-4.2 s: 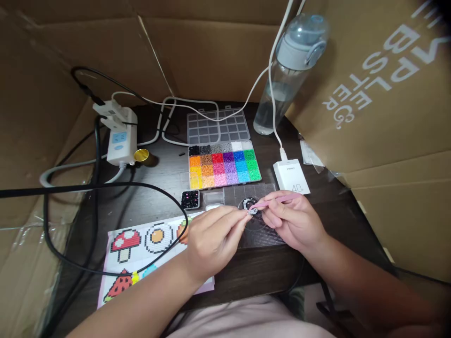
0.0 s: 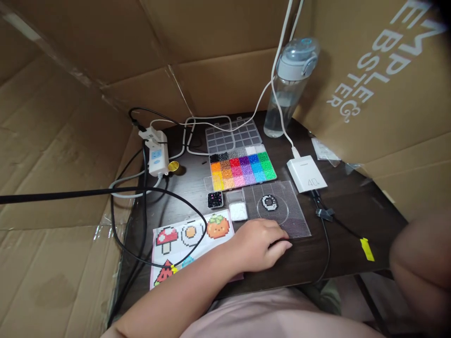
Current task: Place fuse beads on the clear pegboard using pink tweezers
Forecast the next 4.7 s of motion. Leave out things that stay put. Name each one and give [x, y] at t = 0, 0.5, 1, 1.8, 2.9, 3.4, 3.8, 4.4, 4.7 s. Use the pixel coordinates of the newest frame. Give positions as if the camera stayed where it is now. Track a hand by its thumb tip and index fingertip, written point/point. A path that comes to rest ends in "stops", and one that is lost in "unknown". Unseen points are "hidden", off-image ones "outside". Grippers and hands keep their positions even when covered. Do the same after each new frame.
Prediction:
pink tweezers: hidden hidden hidden [292, 193] [266, 216] stops
left hand: [291, 246]/[290, 243] [291, 244]/[291, 243] [293, 250]/[291, 246] [296, 250]/[292, 250] [298, 268]/[278, 271] [300, 266]/[279, 269] stops

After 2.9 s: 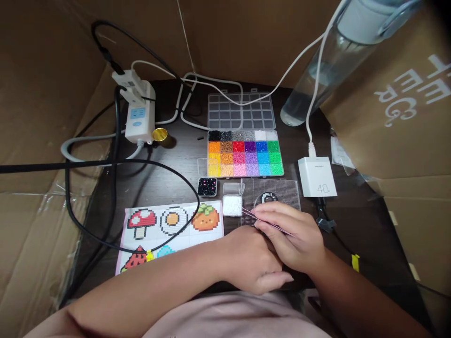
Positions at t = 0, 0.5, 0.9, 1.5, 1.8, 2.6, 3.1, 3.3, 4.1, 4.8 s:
pink tweezers: [268, 223] [266, 217] [265, 219] [265, 219] [265, 220] [308, 206] [306, 205] [306, 205] [302, 204] [310, 206]
left hand: [289, 282]/[265, 278] [291, 278]/[266, 276] [290, 278]/[267, 276] [291, 277]/[267, 274] [290, 276]/[267, 274] [289, 267]/[264, 271] [290, 266]/[265, 270] [291, 268]/[265, 271] [290, 269]/[265, 271] [290, 272]/[265, 273]
right hand: [262, 223]/[251, 220] [259, 216]/[251, 217] [259, 218]/[252, 219] [258, 217]/[251, 220] [258, 217]/[251, 220] [298, 204]/[291, 204] [296, 203]/[287, 201] [294, 201]/[286, 200] [291, 199]/[284, 198] [298, 205]/[291, 199]

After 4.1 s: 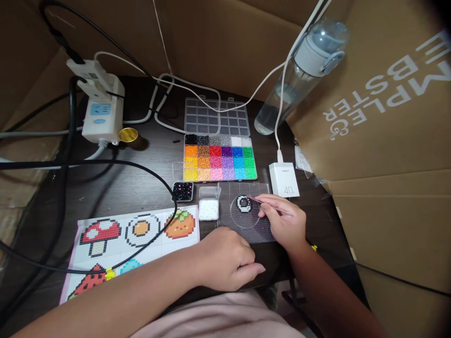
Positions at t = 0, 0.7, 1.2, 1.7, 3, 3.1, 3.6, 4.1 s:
pink tweezers: [272, 207] [278, 208] [241, 221] [240, 220] [271, 200] stops
right hand: [263, 202]/[257, 201] [268, 207]/[263, 202] [233, 220]/[227, 221] [232, 218]/[225, 220] [262, 197]/[255, 197] stops

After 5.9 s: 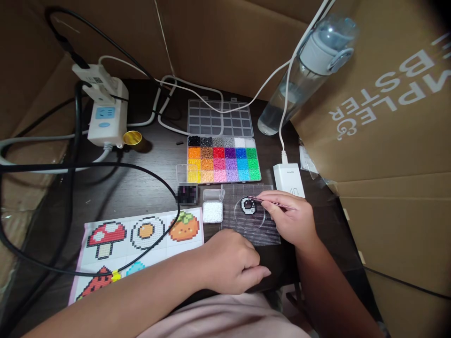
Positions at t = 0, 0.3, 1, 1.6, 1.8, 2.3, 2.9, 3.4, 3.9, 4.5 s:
pink tweezers: [275, 204] [275, 203] [274, 203] [272, 202] [272, 202] [273, 202] [275, 198] [274, 198] [276, 196] [252, 218]
left hand: [267, 271]/[244, 278] [265, 256]/[253, 267] [262, 225]/[247, 194] [262, 224]/[248, 194] [262, 224]/[247, 195] [262, 223]/[249, 195] [266, 235]/[262, 230] [268, 245]/[265, 244] [275, 274]/[272, 280] [266, 281]/[270, 264]
right hand: [264, 200]/[257, 200] [265, 202]/[258, 200] [266, 202]/[259, 200] [265, 201]/[258, 199] [264, 201]/[257, 200] [265, 201]/[259, 199] [265, 194]/[260, 193] [265, 195]/[260, 195] [270, 195]/[264, 190] [245, 221]/[240, 218]

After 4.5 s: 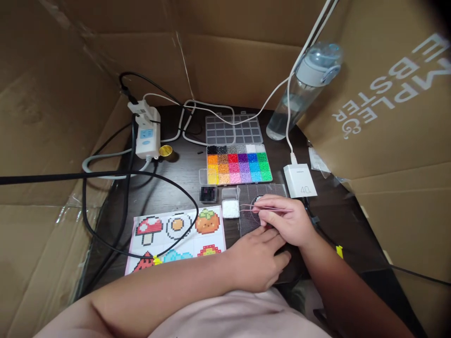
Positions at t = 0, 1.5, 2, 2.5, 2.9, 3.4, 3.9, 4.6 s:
pink tweezers: [265, 208] [258, 216] [298, 200] [290, 201] stops
left hand: [283, 270]/[286, 256] [281, 264]/[286, 256] [282, 264]/[283, 252] [282, 263]/[283, 251] [283, 264]/[283, 252] [283, 264]/[283, 253] [282, 264]/[283, 253] [273, 235]/[280, 216]
right hand: [259, 211]/[254, 209] [253, 216]/[243, 217] [293, 198]/[286, 195] [283, 200]/[277, 197] stops

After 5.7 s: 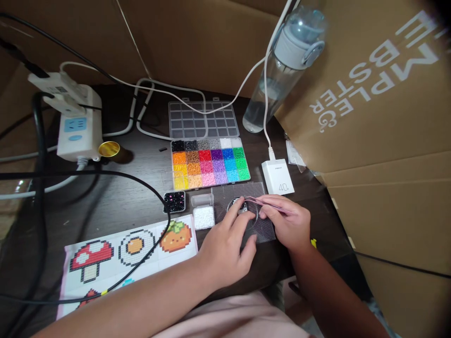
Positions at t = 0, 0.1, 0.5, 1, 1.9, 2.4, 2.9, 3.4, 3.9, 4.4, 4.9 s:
pink tweezers: [268, 205] [271, 204] [291, 201] [239, 217] [234, 225] [233, 225] [276, 202] [269, 208] [268, 206] [240, 220] [235, 226]
left hand: [250, 236]/[254, 217] [250, 238]/[254, 219] [260, 262]/[266, 258] [263, 286]/[259, 282] [264, 280]/[254, 281] [264, 280]/[254, 280] [262, 273]/[256, 275] [261, 272]/[257, 273] [263, 272]/[258, 273] [262, 275]/[257, 276] [260, 279]/[253, 279]
right hand: [265, 205]/[259, 202] [268, 205]/[264, 200] [288, 204]/[288, 195] [231, 221]/[224, 216] [227, 225]/[218, 227] [227, 223]/[217, 228] [269, 203]/[262, 199] [262, 207]/[255, 205] [263, 206]/[256, 203] [237, 224]/[227, 225] [228, 227]/[219, 229]

